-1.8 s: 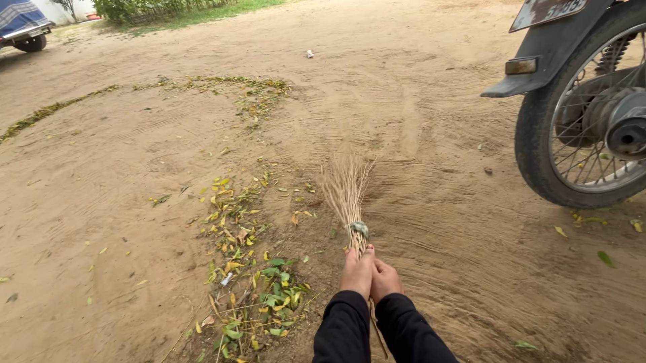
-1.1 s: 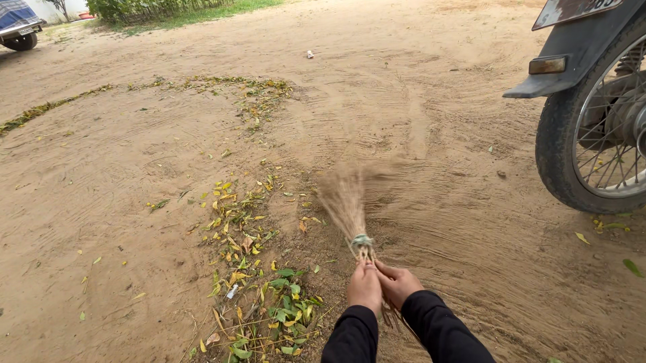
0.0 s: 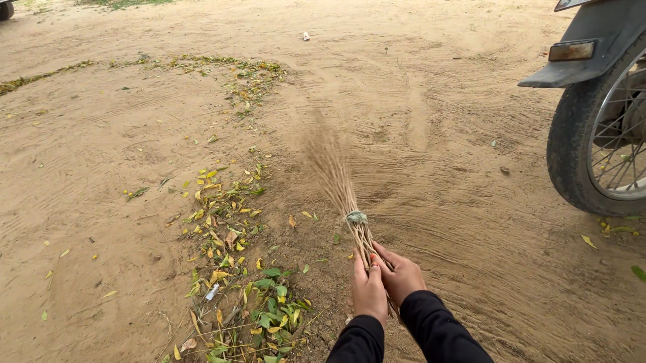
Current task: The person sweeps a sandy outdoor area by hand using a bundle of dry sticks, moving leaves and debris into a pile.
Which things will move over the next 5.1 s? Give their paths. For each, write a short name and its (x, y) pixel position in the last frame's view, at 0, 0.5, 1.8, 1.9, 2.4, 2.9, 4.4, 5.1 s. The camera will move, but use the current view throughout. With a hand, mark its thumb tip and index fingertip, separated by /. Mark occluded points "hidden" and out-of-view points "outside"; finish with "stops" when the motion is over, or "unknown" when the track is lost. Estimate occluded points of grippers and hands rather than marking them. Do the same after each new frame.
dry twig broom: (350, 207) (356, 217) (376, 176) (383, 178) (342, 160) (352, 174) (331, 172) (357, 164)
left hand: (373, 264)/(358, 247) (370, 269)/(366, 253) (372, 219)/(370, 203) (374, 218)/(375, 206) (355, 195)/(355, 190) (356, 206)/(362, 212) (331, 200)/(322, 196) (355, 192)/(351, 188)
right hand: (374, 258)/(376, 242) (377, 265)/(375, 260) (383, 216)/(388, 213) (384, 216)/(383, 219) (363, 190)/(361, 193) (362, 206)/(358, 212) (337, 210)/(341, 206) (360, 200)/(362, 200)

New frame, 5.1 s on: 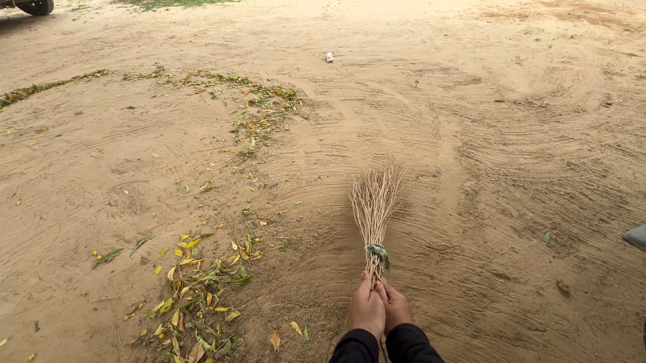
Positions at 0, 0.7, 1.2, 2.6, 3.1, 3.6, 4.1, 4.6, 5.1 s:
dry twig broom: (374, 238) (358, 218) (321, 220) (354, 193) (342, 182) (338, 198) (365, 188) (318, 198) (348, 192)
left hand: (370, 282)/(365, 270) (360, 278)/(345, 271) (349, 256)/(329, 242) (343, 224)/(343, 219) (346, 211)/(340, 204) (339, 220)/(343, 221) (357, 225)/(356, 221) (336, 230)/(327, 232) (345, 222)/(346, 217)
right hand: (375, 282)/(378, 277) (349, 277)/(351, 270) (325, 269)/(324, 263) (352, 224)/(352, 231) (356, 215)/(355, 213) (351, 224)/(350, 233) (366, 217)/(367, 218) (345, 232)/(342, 235) (350, 225)/(354, 221)

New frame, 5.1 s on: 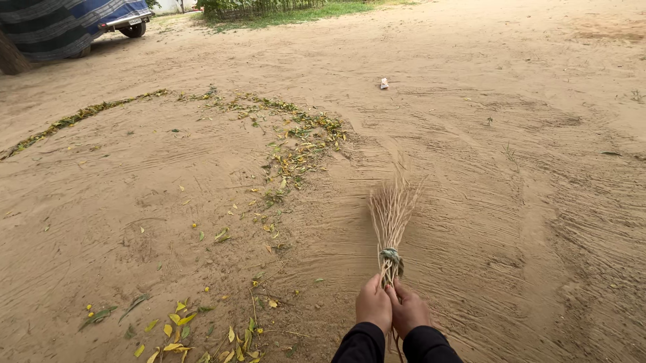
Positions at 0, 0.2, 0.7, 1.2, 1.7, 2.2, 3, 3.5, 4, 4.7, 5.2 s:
dry twig broom: (390, 245) (345, 247) (388, 234) (338, 240) (360, 242) (390, 214) (394, 197) (368, 215) (375, 216) (382, 207) (359, 194)
pile of yellow and green leaves: (306, 140) (306, 140) (306, 140) (306, 140) (306, 140) (306, 140) (306, 140) (334, 141) (323, 145) (323, 145) (310, 141)
left hand: (380, 284)/(383, 276) (354, 292)/(345, 279) (390, 275)/(379, 267) (356, 276)/(342, 265) (370, 266)/(359, 268) (392, 245)/(389, 246) (404, 225)/(392, 227) (390, 235)/(375, 238) (372, 228)/(378, 245) (385, 232)/(386, 240) (382, 221)/(370, 220)
right hand: (386, 285)/(394, 279) (364, 298)/(365, 281) (394, 282)/(397, 272) (363, 291)/(362, 276) (373, 281)/(372, 278) (398, 261)/(404, 260) (406, 234)/(405, 233) (393, 246)/(389, 247) (377, 255)/(379, 249) (389, 242)/(391, 242) (382, 240)/(381, 234)

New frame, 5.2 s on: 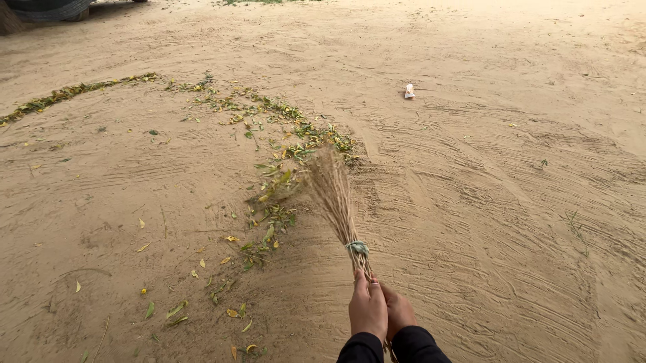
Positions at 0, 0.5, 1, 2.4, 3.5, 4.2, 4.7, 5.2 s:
dry twig broom: (349, 235) (341, 249) (380, 234) (373, 199) (354, 212) (332, 214) (378, 209) (361, 187)
pile of yellow and green leaves: (298, 161) (302, 165) (301, 163) (301, 163) (294, 165) (284, 166) (291, 151) (291, 151)
left hand: (372, 280)/(358, 271) (357, 294)/(349, 288) (385, 283)/(379, 274) (381, 245)/(373, 239) (370, 253)/(358, 243) (358, 243)/(344, 230) (379, 243)/(375, 235) (374, 220)/(366, 210)
right hand: (371, 294)/(372, 283) (367, 297)/(366, 288) (392, 281)/(394, 276) (391, 242)/(396, 236) (378, 258)/(378, 252) (365, 264)/(365, 251) (385, 243)/(385, 248) (380, 223)/(381, 218)

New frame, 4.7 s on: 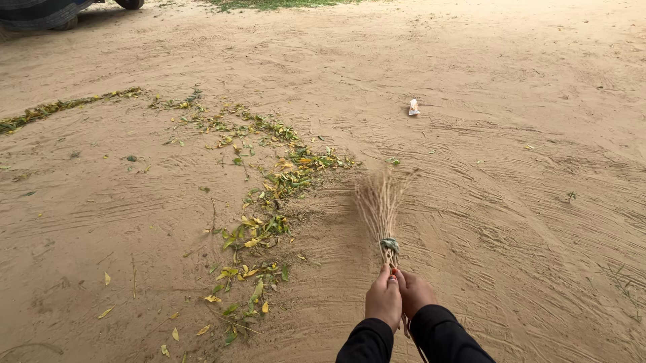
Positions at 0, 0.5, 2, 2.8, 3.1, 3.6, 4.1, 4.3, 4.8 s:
dry twig broom: (387, 235) (367, 211) (353, 209) (343, 209) (359, 214) (292, 202) (393, 210) (365, 207) (365, 206)
pile of yellow and green leaves: (289, 176) (289, 176) (283, 174) (276, 178) (276, 180) (244, 181) (262, 174) stops
left hand: (391, 276)/(384, 265) (383, 248)/(373, 237) (378, 232)/(371, 231) (371, 239)/(350, 233) (364, 247)/(359, 249) (316, 243)/(306, 250) (384, 243)/(378, 245) (376, 245)/(378, 255) (370, 245)/(367, 244)
right hand: (395, 273)/(393, 277) (389, 250)/(389, 244) (386, 241)/(382, 237) (374, 245)/(371, 238) (366, 253)/(367, 248) (318, 260)/(316, 241) (393, 240)/(394, 246) (379, 242)/(379, 241) (374, 242)/(374, 242)

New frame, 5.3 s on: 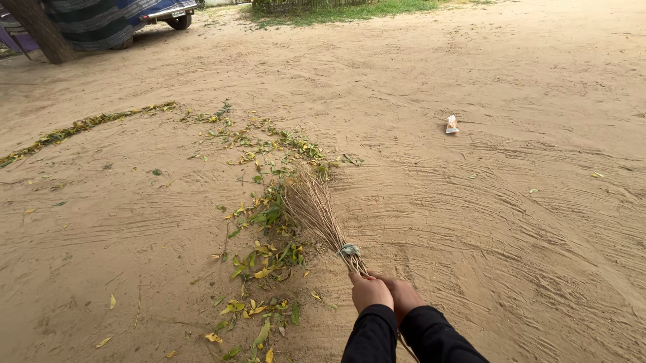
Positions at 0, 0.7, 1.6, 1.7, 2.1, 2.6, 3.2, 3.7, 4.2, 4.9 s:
dry twig broom: (338, 241) (337, 240) (342, 229) (342, 228) (361, 219) (334, 234) (351, 229) (369, 186) (366, 191) (354, 187)
pile of yellow and green leaves: (277, 197) (280, 194) (255, 193) (236, 203) (236, 203) (271, 202) (263, 190) stops
left hand: (367, 278)/(352, 274) (367, 274)/(352, 277) (361, 269)/(349, 259) (358, 268)/(347, 258) (370, 275)/(364, 260) (354, 269)/(353, 270) (355, 261)/(352, 267) (372, 241)/(371, 232) (369, 220)/(371, 218) (360, 217)/(363, 223)
right hand: (374, 297)/(369, 271) (369, 283)/(366, 272) (366, 264)/(366, 267) (363, 265)/(364, 266) (374, 265)/(381, 262) (358, 272)/(355, 268) (353, 273)/(356, 267) (380, 218)/(384, 219) (375, 213)/(379, 226) (363, 214)/(365, 216)

